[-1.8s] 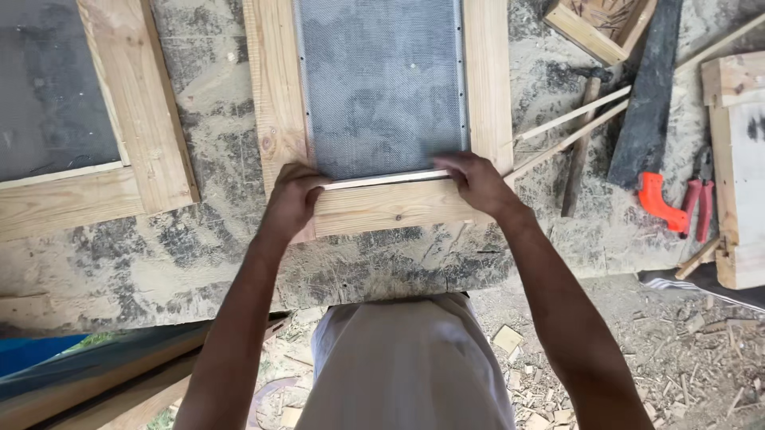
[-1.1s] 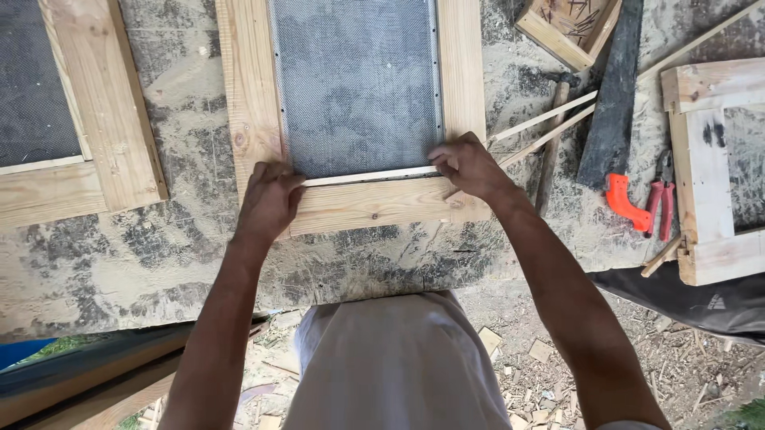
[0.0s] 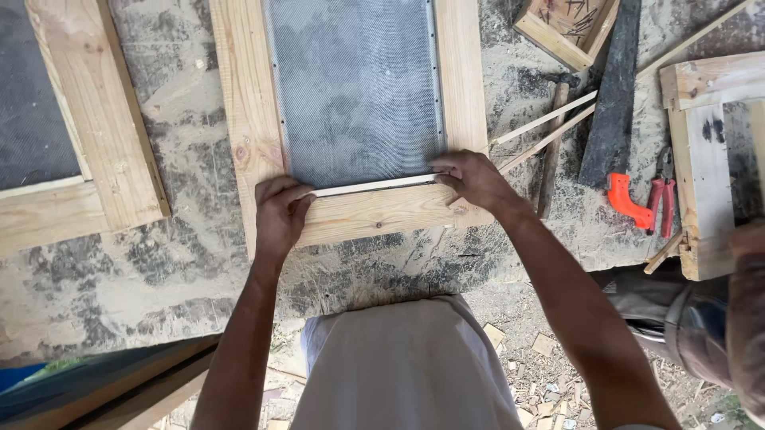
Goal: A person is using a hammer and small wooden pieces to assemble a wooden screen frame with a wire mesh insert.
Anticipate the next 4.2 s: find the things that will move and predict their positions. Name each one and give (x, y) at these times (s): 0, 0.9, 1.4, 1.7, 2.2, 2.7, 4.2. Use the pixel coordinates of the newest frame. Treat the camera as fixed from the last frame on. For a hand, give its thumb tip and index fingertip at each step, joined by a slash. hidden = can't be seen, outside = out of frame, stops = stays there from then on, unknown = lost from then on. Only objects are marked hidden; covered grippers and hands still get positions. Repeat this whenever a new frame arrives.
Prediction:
short wooden trim strip: (371, 186) (376, 187) (371, 184) (370, 184) (371, 182) (380, 164) (405, 197)
left hand: (311, 197)/(311, 187) (319, 203)/(321, 191) (317, 195)/(322, 186) (378, 200)/(371, 180) (400, 181)/(399, 173) (401, 160)/(407, 149) (425, 209)/(424, 188)
right hand: (441, 181)/(430, 169) (449, 206)/(444, 180) (431, 219)/(440, 171) (436, 205)/(436, 179) (464, 181)/(461, 161) (464, 213)/(463, 190) (436, 204)/(426, 176)

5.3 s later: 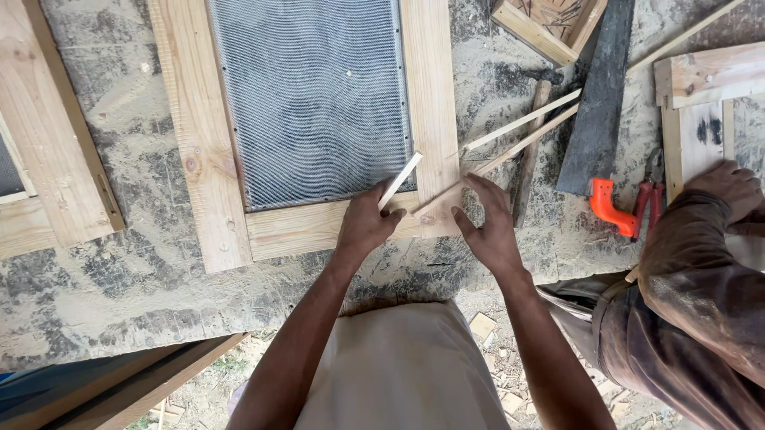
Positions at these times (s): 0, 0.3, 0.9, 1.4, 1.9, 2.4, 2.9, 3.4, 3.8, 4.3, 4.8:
short wooden trim strip: (378, 208) (382, 224) (393, 208) (388, 201) (392, 205) (386, 202) (382, 215) (380, 209) stops
left hand: (405, 212)/(395, 179) (416, 214)/(407, 185) (416, 216)/(409, 186) (409, 212)/(406, 194) (416, 213)/(406, 189) (405, 210)/(403, 204) (403, 212)/(402, 206) (398, 205)/(398, 200) stops
right hand: (455, 209)/(464, 178) (474, 227)/(484, 199) (478, 227)/(486, 200) (474, 234)/(482, 206) (437, 198)/(421, 183) (428, 191)/(415, 184) (430, 191)/(421, 186) (427, 198)/(411, 188) (427, 198)/(409, 191) (427, 207)/(411, 198) (412, 228)/(406, 194)

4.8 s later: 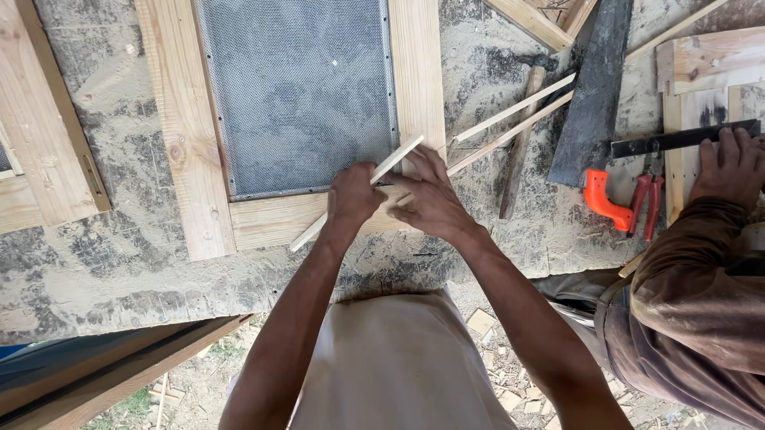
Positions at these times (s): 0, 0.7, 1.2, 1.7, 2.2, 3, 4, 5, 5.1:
short wooden trim strip: (357, 193) (360, 197) (354, 202) (350, 181) (323, 177) (318, 183) (316, 182) (312, 190) (314, 191)
left hand: (383, 197)/(379, 184) (385, 209)/(381, 190) (378, 204)/(375, 190) (388, 180)/(359, 155) (355, 181)/(361, 170) (344, 181)/(346, 178) (339, 181)/(341, 179) (348, 221)/(331, 182) (350, 249)/(331, 185)
right hand: (393, 213)/(388, 178) (389, 211)/(387, 180) (386, 211)/(389, 185) (391, 207)/(392, 163) (425, 185)/(443, 149) (395, 181)/(391, 173) (391, 180)/(386, 175) (396, 191)/(377, 178) (382, 225)/(379, 177)

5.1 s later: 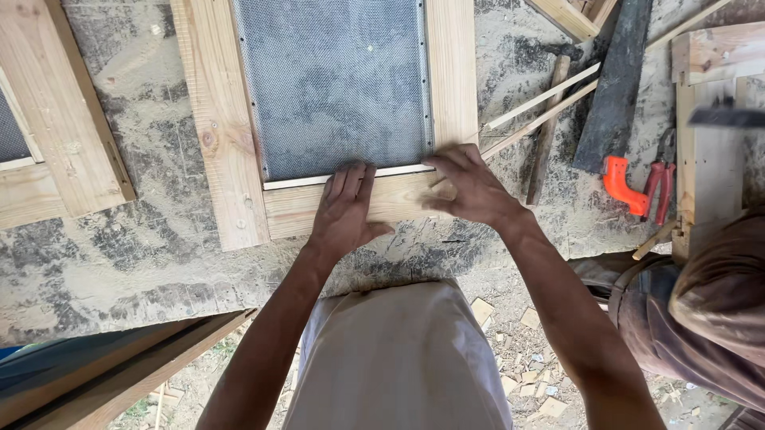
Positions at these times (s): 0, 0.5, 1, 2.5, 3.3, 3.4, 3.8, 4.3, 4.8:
small metal nail: hidden hidden hidden hidden hidden hidden (411, 199) (411, 200) (410, 146)
left hand: (387, 235)/(372, 170) (375, 225)/(374, 168) (376, 224)/(373, 167) (422, 163)/(403, 133) unknown
right hand: (426, 209)/(421, 161) (431, 219)/(425, 162) (433, 218)/(424, 159) (576, 1)/outside (542, 40)/(537, 40) (511, 93)/(510, 91) (417, 202)/(408, 200) (416, 202)/(410, 205) (553, 151)/(567, 138)

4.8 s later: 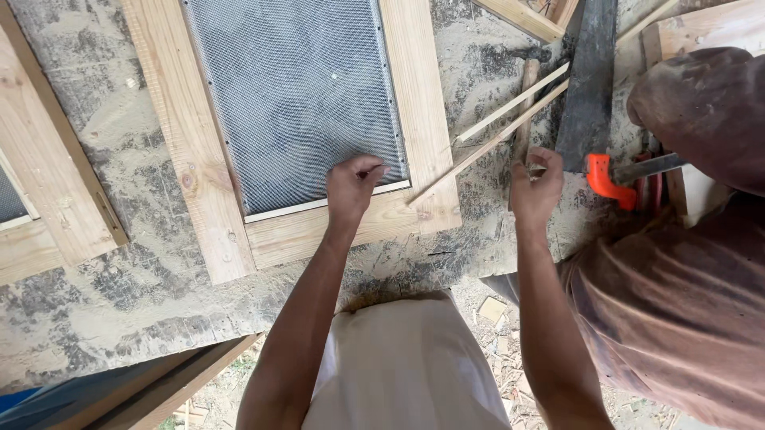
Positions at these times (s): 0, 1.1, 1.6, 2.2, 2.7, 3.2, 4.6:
wooden-handled hammer: (524, 129) (511, 214) (537, 240) (464, 203) (461, 181) (458, 181) (453, 165)
small metal nail: (380, 168) (381, 176) (380, 177) (383, 180) stops
long thin wooden strip: (559, 91) (536, 131) stops
medium thin wooden strip: (513, 104) (480, 177) (463, 185) (447, 195) stops
hand saw with orange handle: (588, 96) (563, 122) (553, 122) (549, 117) stops
left hand: (387, 167)/(385, 157) (389, 176)/(384, 163) (390, 174)/(384, 170) (394, 179)/(389, 175) stops
right hand: (523, 159)/(535, 145) (515, 254)/(514, 239) (541, 280)/(552, 250) (495, 248)/(481, 225) (479, 200)/(454, 165) (473, 196)/(452, 162) (464, 178)/(446, 146)

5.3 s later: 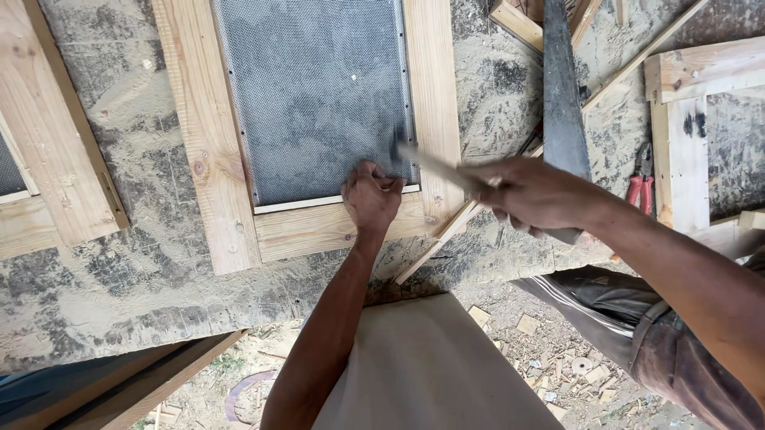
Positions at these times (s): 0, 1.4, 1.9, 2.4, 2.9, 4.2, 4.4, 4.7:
wooden-handled hammer: (476, 188) (476, 183) (492, 198) (484, 168) (435, 131) (431, 136) (437, 138) (475, 185)
left hand: (402, 183)/(381, 178) (400, 182)/(381, 180) (403, 252)/(385, 190) (406, 242)/(383, 187) (399, 182)/(395, 178) (397, 236)/(392, 185) stops
right hand: (484, 193)/(466, 170) (489, 189)/(467, 163) (509, 230)/(500, 191) (503, 206)/(486, 158) (419, 185)/(439, 175) (414, 188)/(439, 185) (435, 183)/(439, 176) (503, 214)/(484, 179)

